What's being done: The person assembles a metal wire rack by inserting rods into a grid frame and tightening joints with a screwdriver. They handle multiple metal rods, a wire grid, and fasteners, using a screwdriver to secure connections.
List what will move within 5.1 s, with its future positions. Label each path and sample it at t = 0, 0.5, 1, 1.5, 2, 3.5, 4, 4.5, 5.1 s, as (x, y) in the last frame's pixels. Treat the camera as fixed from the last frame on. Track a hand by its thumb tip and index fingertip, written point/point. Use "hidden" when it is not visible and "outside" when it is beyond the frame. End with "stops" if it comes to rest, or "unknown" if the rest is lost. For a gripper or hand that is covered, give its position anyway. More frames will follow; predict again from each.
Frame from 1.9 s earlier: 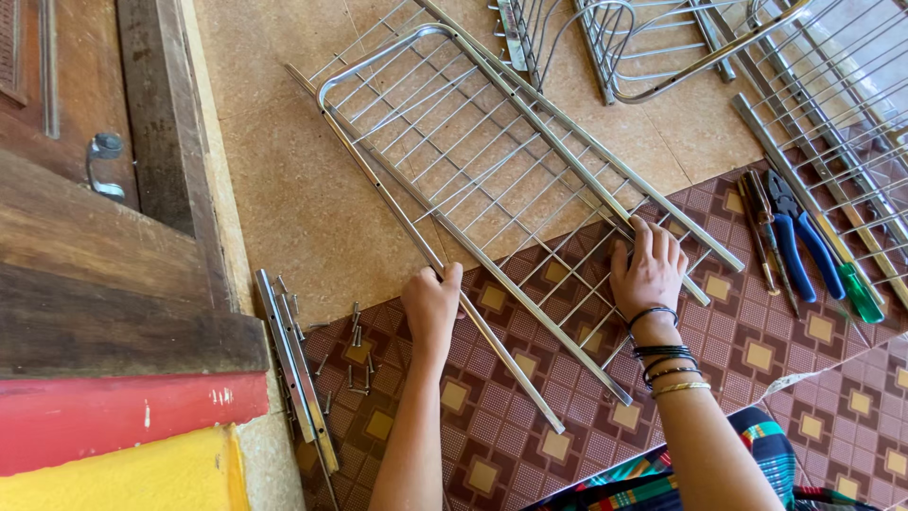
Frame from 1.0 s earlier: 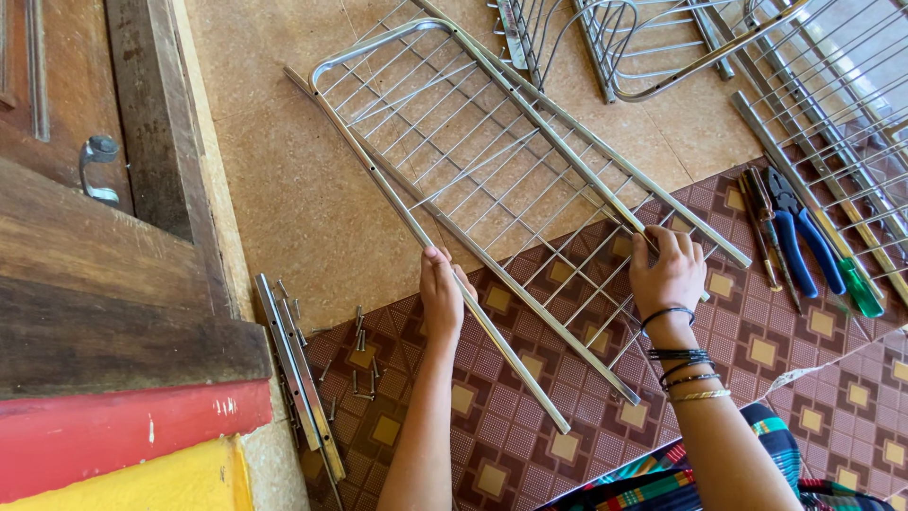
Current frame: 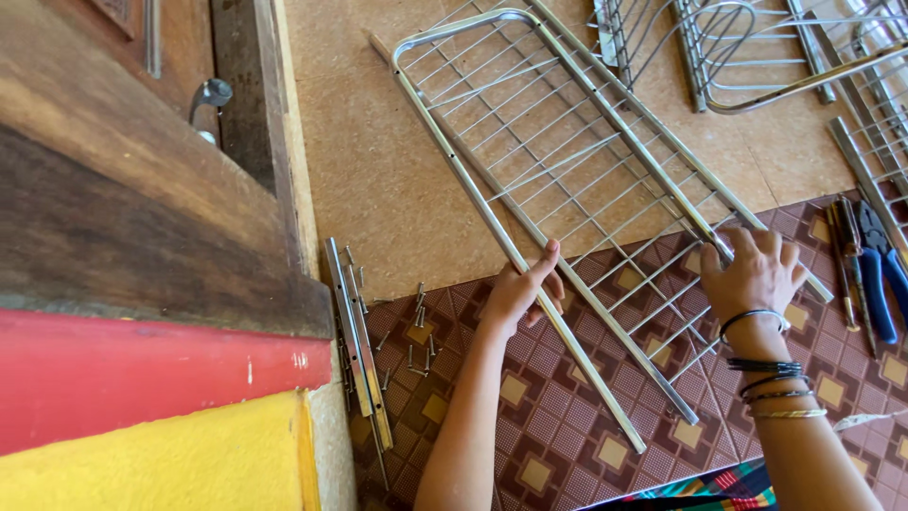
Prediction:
U-shaped chrome tube frame: (565, 196) (574, 197) (561, 186) (553, 187) (554, 191) (547, 190) (555, 191) (561, 182) (557, 169)
thin metal rod: hidden hidden hidden hidden (360, 387) (335, 372) (490, 243) (697, 300) (667, 255)
short chrome tube with holes: (349, 326) (349, 326) (349, 326) (349, 326) (362, 306) stops
short chrome tube with holes: (369, 359) (369, 359) (369, 359) (369, 359) (389, 349) (383, 336) stops
left hand: (552, 243)/(556, 297) (546, 271)/(523, 276) (511, 231)/(560, 289) (517, 233)/(567, 296) (515, 233)/(565, 295) (513, 236)/(561, 299) (546, 257)/(561, 289) (541, 258)/(536, 273) (498, 229)/(488, 215)
right hand: (704, 244)/(722, 235) (453, 286)/(452, 275) (425, 303)/(403, 293) (391, 345)/(348, 343) (397, 346)/(369, 338) (345, 389)/(342, 385) (545, 260)/(538, 259) (646, 300)/(634, 286) (619, 271)/(600, 242)

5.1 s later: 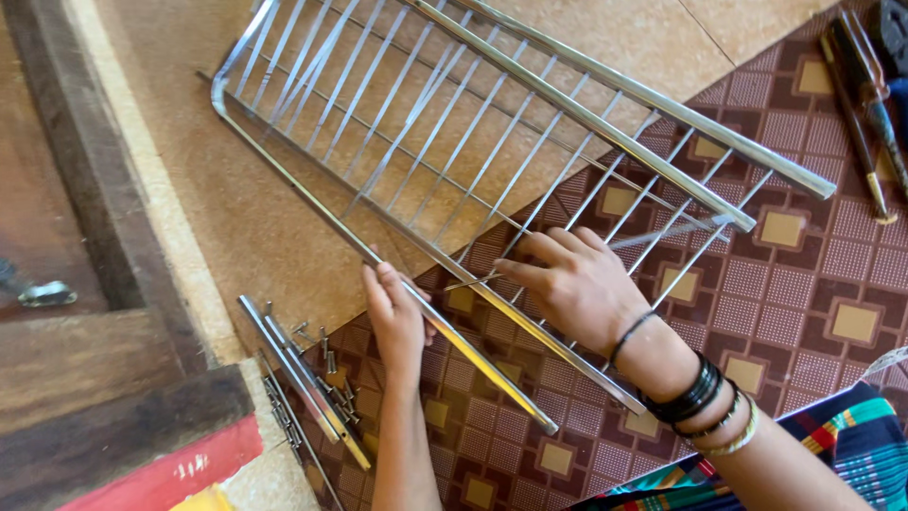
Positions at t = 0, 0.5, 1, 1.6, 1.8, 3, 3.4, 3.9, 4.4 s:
U-shaped chrome tube frame: (440, 163) (431, 175) (424, 173) (430, 169) (432, 175) (434, 195) (445, 198) stops
thin metal rod: (585, 253) (559, 240) (562, 246) (583, 251) (586, 258) (552, 288) (562, 290) stops
left hand: (386, 268)/(380, 244) (379, 272)/(372, 246) (372, 273)/(366, 244) (379, 277)/(371, 246) (383, 277)/(375, 246) (493, 358)/(499, 377) (495, 357)/(501, 375) stops
right hand: (530, 289)/(496, 262) (506, 285)/(478, 266) (508, 305)/(480, 285) (534, 325)/(507, 309) (527, 333)/(502, 318) (653, 230)/(657, 202) (670, 209)/(669, 185) stops

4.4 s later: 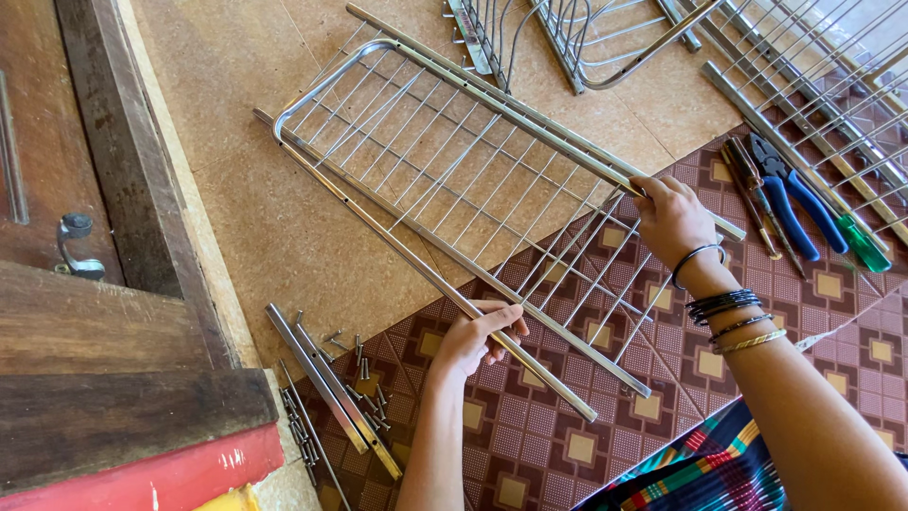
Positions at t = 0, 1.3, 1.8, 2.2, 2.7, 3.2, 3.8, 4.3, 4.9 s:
U-shaped chrome tube frame: (471, 199) (473, 202) (482, 214) (482, 214) (493, 216) (509, 229) (531, 240) (549, 215) (577, 195)
flat wire grid shelf: (497, 194) (497, 194) (497, 194) (497, 194) (497, 194) (497, 194) (497, 194) (497, 194) (491, 213)
thin metal rod: (563, 260) (562, 267) (570, 271) (570, 271) (579, 275) (596, 276) (659, 266) hidden hidden
left hand: (518, 313)/(520, 331) (471, 304)/(483, 335) (428, 285)/(423, 270) (417, 301)/(416, 260) (444, 297)/(466, 278) (480, 310)/(495, 301) (537, 307)/(544, 297) (551, 248)/(550, 231) (467, 302)/(475, 284)
right hand: (638, 197)/(637, 180) (596, 232)/(630, 192) (577, 267)/(609, 223) (578, 265)/(611, 224) (580, 268)/(612, 228) (588, 267)/(597, 249) (629, 303)/(651, 293) (642, 288)/(677, 276) (691, 250)/(713, 241)

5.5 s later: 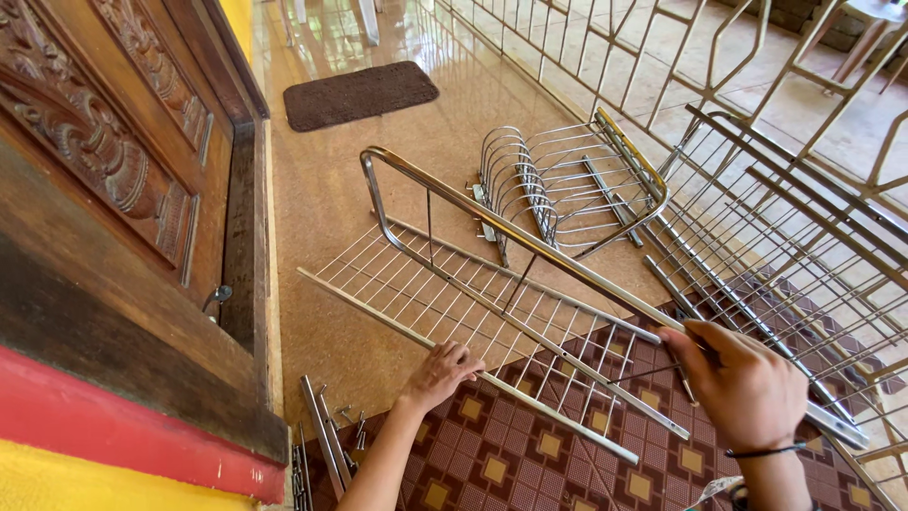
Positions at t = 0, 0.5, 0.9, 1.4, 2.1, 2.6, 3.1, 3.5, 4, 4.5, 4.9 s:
U-shaped chrome tube frame: (567, 305) (598, 294) (601, 319) (580, 334) (564, 310) (581, 309) (576, 308) (579, 311) (555, 344) (551, 348) (556, 336)
flat wire grid shelf: (482, 324) (434, 272) (389, 285) (395, 263) (395, 252) (410, 240) (412, 237) (394, 260) (387, 291) (383, 278) (418, 263)
thin metal rod: (655, 372) (688, 376) (660, 385) (629, 372) hidden hidden hidden hidden (618, 386) (616, 396) (629, 382)
left hand: (474, 370)/(477, 364) (459, 266)/(439, 275) (405, 209)/(399, 238) (383, 195)/(380, 221) (372, 190)/(369, 197) (382, 161)/(376, 160) (437, 242)/(406, 221) (378, 292)/(369, 257) (338, 366)/(339, 322) (380, 309)/(373, 275) (459, 297)/(430, 266)
right hand: (670, 334)/(689, 332) (731, 341)/(755, 342) (671, 348)/(693, 341) (624, 341)/(642, 329) (512, 275)/(507, 252) (522, 276)/(518, 252) (519, 271)/(520, 248) (519, 271)/(520, 248) (477, 338)/(477, 313) (477, 347)/(480, 330) (499, 316)/(504, 300)

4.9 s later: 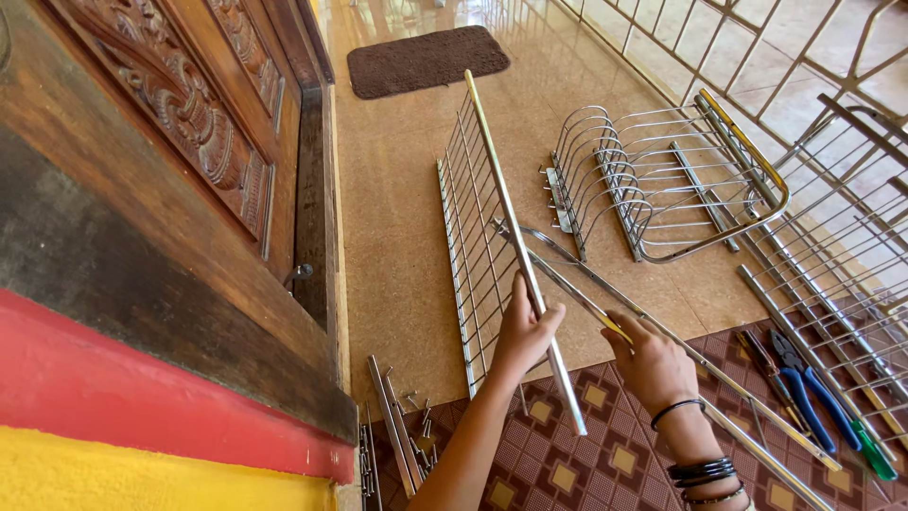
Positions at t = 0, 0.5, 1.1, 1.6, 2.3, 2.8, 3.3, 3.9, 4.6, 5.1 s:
U-shaped chrome tube frame: (660, 355) (662, 344) (682, 360) (693, 378) (692, 380) (659, 335) (663, 320) (665, 331) (647, 328) (661, 328)
flat wire grid shelf: (494, 255) (500, 254) (458, 248) (444, 215) (450, 209) stops
left hand: (563, 308)/(526, 269) (585, 300)/(533, 267) (486, 269)/(469, 236) (452, 213)/(449, 196) (458, 236)/(469, 214) (444, 255)/(470, 232) (465, 309)/(475, 256) (465, 325)/(471, 284) (464, 325)/(477, 277) (466, 324)/(463, 261)
right hand: (605, 332)/(609, 313) (626, 321)/(631, 304) (662, 317)/(679, 298) (688, 369)/(709, 356) (652, 349)/(667, 338) (628, 323)/(642, 305) (632, 309)/(643, 288) (621, 309)/(644, 277) (558, 383)/(589, 350) (562, 380)/(591, 351)

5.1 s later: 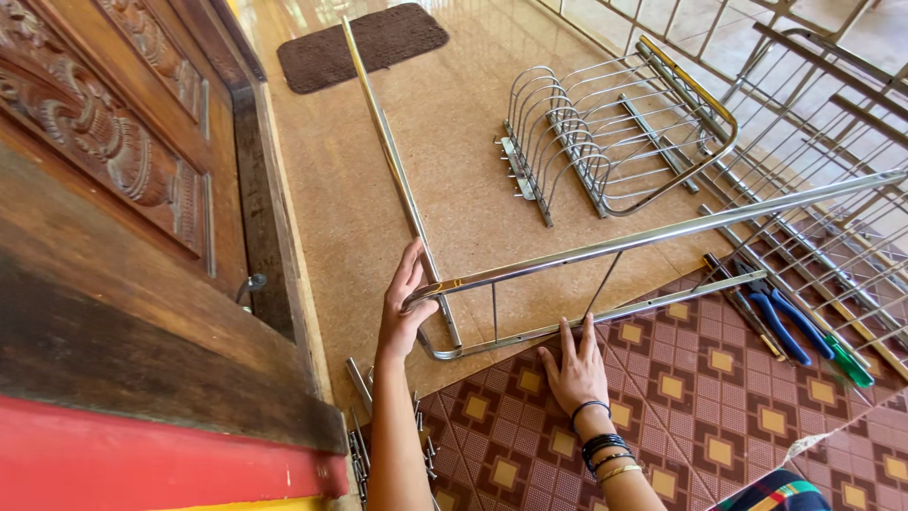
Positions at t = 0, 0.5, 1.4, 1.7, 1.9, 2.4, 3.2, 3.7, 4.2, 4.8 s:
U-shaped chrome tube frame: (631, 280) (622, 276) (592, 277) (592, 280) (590, 283) (556, 281) (580, 279) stops
flat wire grid shelf: (400, 185) (408, 197) (403, 213) (401, 221) (405, 220) (399, 215) (401, 206) (398, 199) stops
small metal screw: hidden hidden hidden hidden hidden hidden (445, 392) (472, 359) (452, 307) (453, 309)
left hand: (433, 307)/(421, 241) (439, 294)/(417, 240) (430, 287)/(410, 250) (427, 289)/(408, 247) (426, 290)/(414, 246) (425, 291)/(414, 246) (424, 298)/(418, 246) (423, 304)/(415, 246) (428, 311)/(410, 249) (435, 321)/(430, 270)
right hand: (542, 349)/(567, 315) (541, 347)/(568, 315) (540, 339)/(565, 307) (539, 341)/(565, 309) (539, 343)/(566, 311) (421, 402)/(395, 383) (471, 410)/(448, 390) (472, 370)/(476, 359) (458, 326)/(459, 318) (458, 326)/(459, 319)

